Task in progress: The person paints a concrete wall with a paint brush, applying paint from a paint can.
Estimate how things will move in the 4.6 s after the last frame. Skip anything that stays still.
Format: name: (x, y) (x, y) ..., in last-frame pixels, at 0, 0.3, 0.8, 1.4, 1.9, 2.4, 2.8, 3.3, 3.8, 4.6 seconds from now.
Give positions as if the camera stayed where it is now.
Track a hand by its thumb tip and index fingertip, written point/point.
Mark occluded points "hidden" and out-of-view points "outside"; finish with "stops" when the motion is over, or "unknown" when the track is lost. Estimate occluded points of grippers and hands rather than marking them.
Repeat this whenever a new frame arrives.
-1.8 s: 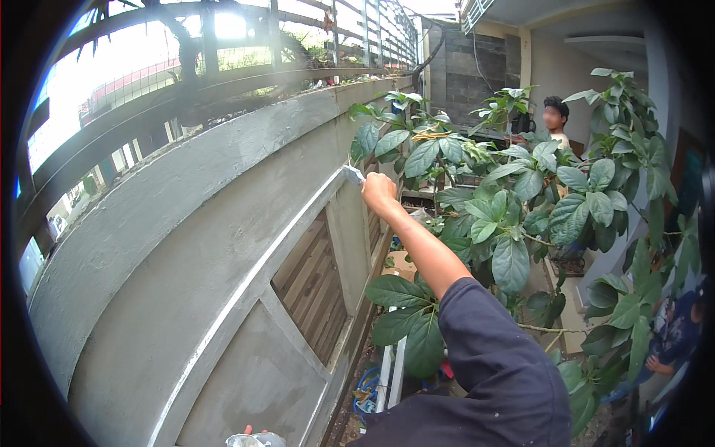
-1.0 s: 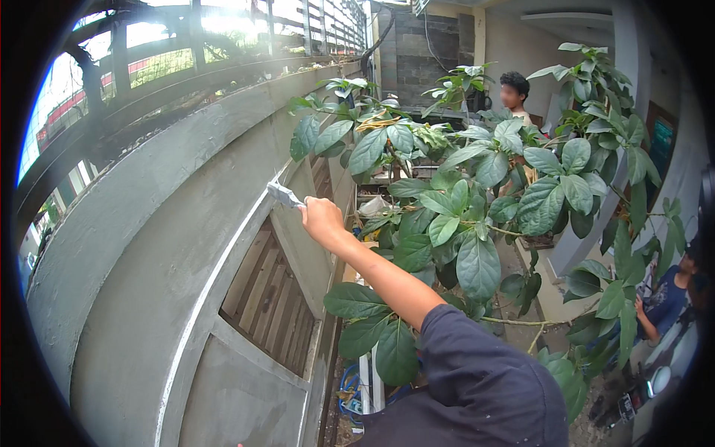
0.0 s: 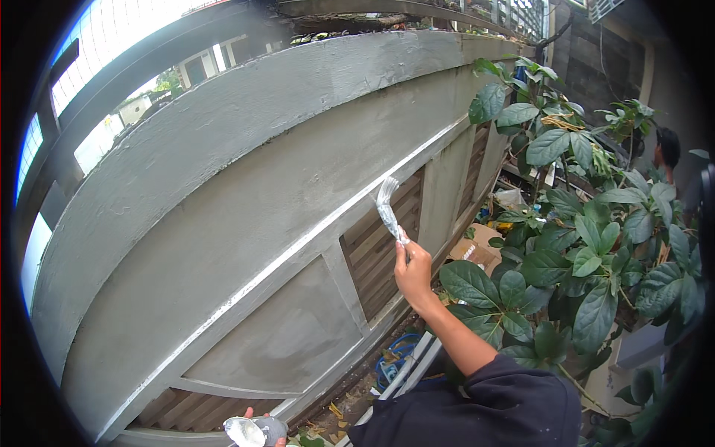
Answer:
paint brush with gray handle: (388, 213) (366, 245) (380, 229) (389, 216) (397, 301) (353, 382) (357, 402) (421, 352) (465, 133) (457, 120)
small gray can of white paint: (255, 431) (249, 427) (258, 409) (289, 370) (330, 351) (321, 389) (343, 400) (359, 364) (332, 350) (290, 376)
left hand: (257, 437)/(241, 414) (252, 429)/(234, 407) (274, 410)/(246, 393) (317, 378)/(280, 356) (355, 364)/(320, 341) (337, 400)/(311, 377) (353, 415)/(341, 389) (374, 380)/(347, 352) (357, 365)/(320, 342) (311, 386)/(272, 372)
right hand: (400, 243)/(399, 234) (394, 270)/(387, 250) (402, 257)/(399, 236) (418, 243)/(414, 223) (431, 304)/(423, 294) (388, 377)/(377, 364) (387, 407)/(390, 398) (450, 356)/(454, 369) (477, 154)/(477, 157) (463, 134)/(464, 137)

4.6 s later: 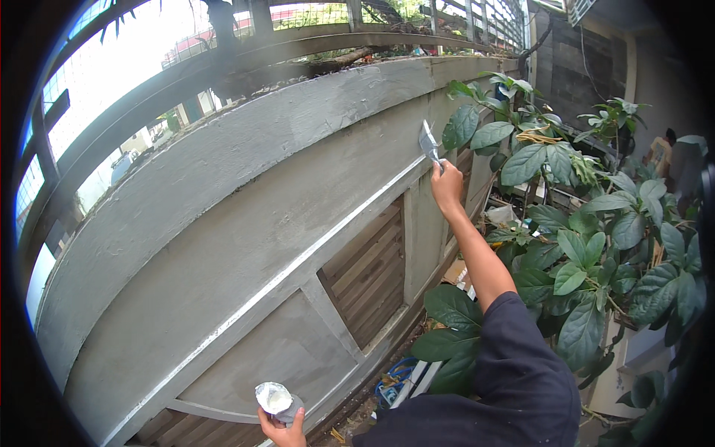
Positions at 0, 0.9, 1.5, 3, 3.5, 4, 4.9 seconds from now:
paint brush with gray handle: (430, 148) (393, 188) (385, 202) (433, 140) (436, 149) (412, 186) (440, 85)
small gray can of white paint: (278, 403) (290, 412) (330, 387) (316, 404) (329, 395) (332, 394) (322, 389)
left hand: (299, 412)/(262, 399) (310, 420)/(272, 412) (352, 399)/(321, 385) (334, 415)/(300, 404) (350, 408)/(319, 389) (351, 408)/(320, 389) (346, 401)/(310, 385)
right hand: (437, 162)/(439, 164) (404, 212)/(410, 213) (412, 215)/(416, 212) (453, 134)/(453, 136) (463, 142)/(459, 143) (442, 178)/(436, 179) (458, 94)/(458, 95)

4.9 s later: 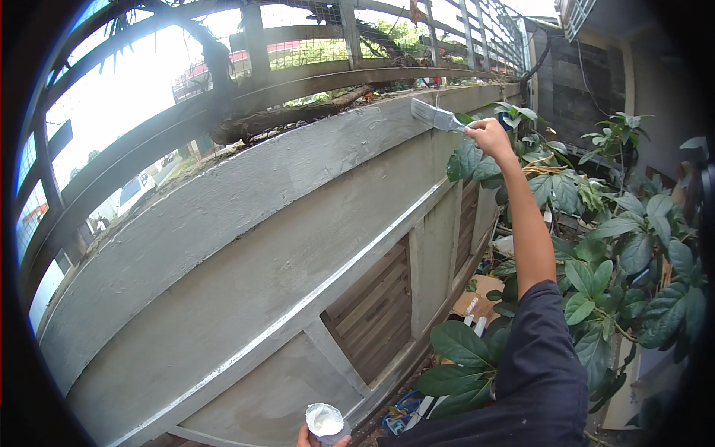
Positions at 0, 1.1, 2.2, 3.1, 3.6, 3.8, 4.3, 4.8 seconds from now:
paint brush with gray handle: (444, 120) (441, 170) (447, 210) (401, 256) (314, 384) (335, 401) (295, 419) (343, 414)
small gray can of white paint: (326, 425) (328, 426) (341, 444) outside outside outside hidden hidden
left hand: (350, 437)/(314, 420) (348, 438)/(316, 420) outside/(331, 432) outside outside outside unknown
right hand: (462, 129)/(462, 129) (459, 180)/(460, 182) (457, 224)/(462, 221) (414, 281)/(418, 275) (330, 402)/(327, 396) (348, 417)/(351, 414) (312, 427)/(317, 441) (354, 418)/(358, 431)

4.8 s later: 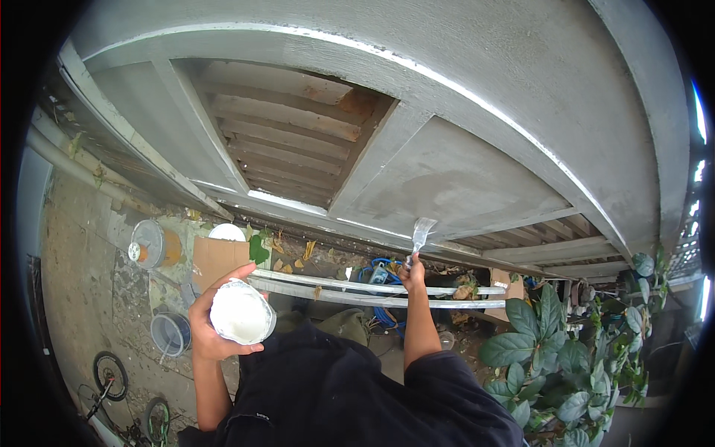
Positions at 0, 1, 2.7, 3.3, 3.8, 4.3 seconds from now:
paint brush with gray handle: (419, 238) (390, 229) (375, 264) (485, 159) (466, 88) (347, 13)
small gray can of white paint: (242, 313) (261, 313) (305, 237) (352, 177) (239, 211) (240, 223)
left hand: (262, 354)/(238, 279) (281, 351)/(257, 283) (314, 265)/(305, 221) (364, 222)/(343, 169) (259, 246)/(236, 203) (257, 256)/(232, 214)
right hand: (419, 250)/(409, 260) (386, 237)/(378, 250) (420, 286)/(427, 290) (513, 216)/(497, 235) (502, 141)/(519, 152) (411, 41)/(435, 47)

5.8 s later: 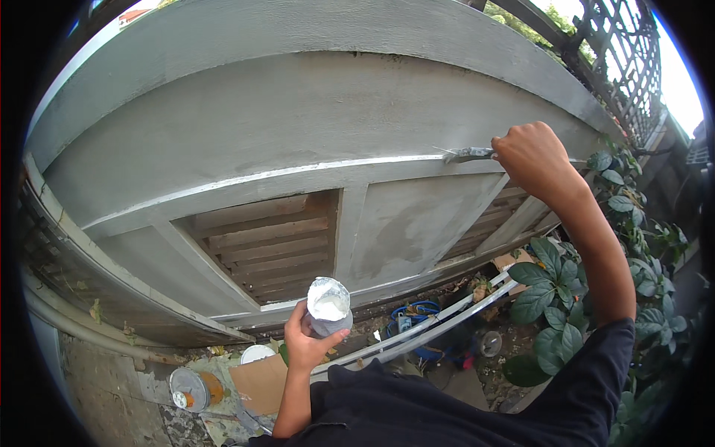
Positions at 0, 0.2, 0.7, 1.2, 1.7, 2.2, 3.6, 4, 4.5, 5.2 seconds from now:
paint brush with gray handle: (471, 154) (422, 146) (217, 176) (366, 153) (322, 151) (180, 178) (113, 196) (116, 201) (169, 193) (147, 204)
small gray can of white paint: (328, 307) (334, 309) (281, 344) (298, 328) (316, 322) (282, 350) (260, 392) (263, 382) (307, 328) (262, 368)
left hand: (347, 332)/(321, 300) (351, 335)/(325, 300) (309, 361)/(273, 340) (322, 348)/(290, 322) (338, 346)/(307, 314) (311, 368)/(272, 344) (293, 403)/(245, 387) (295, 394)/(250, 375) (330, 353)/(289, 316) (293, 385)/(245, 360)
right hand: (507, 152)/(508, 157) (471, 138)/(470, 147) (258, 138)/(264, 145) (407, 144)/(419, 136) (365, 119)/(369, 126) (225, 151)/(232, 146) (133, 170)/(141, 164) (148, 175)/(151, 173) (217, 177)/(218, 173) (177, 187)/(176, 188)

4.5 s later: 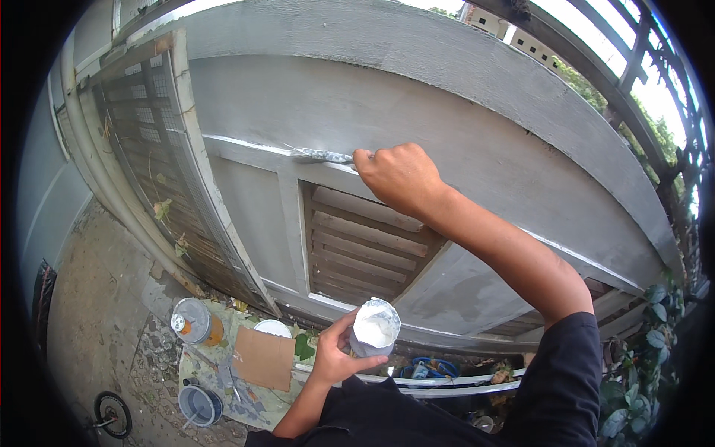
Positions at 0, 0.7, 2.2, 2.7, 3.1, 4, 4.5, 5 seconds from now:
paint brush with gray handle: (324, 156) (294, 152) (613, 264) (557, 237) (595, 262) hidden hidden hidden
small gray can of white paint: (375, 330) (315, 343) (428, 327) (431, 327) (473, 340) outside outside hidden
left hand: (383, 359)/(364, 312) (336, 370)/(302, 329) (430, 355)/(426, 314) (432, 355)/(427, 311) (470, 365)/(471, 322) outside outside unknown
right hand: (374, 169)/(378, 166) (333, 156)/(332, 156) (626, 270)/(630, 273) (586, 258)/(588, 260) (606, 285)/(607, 289) unknown

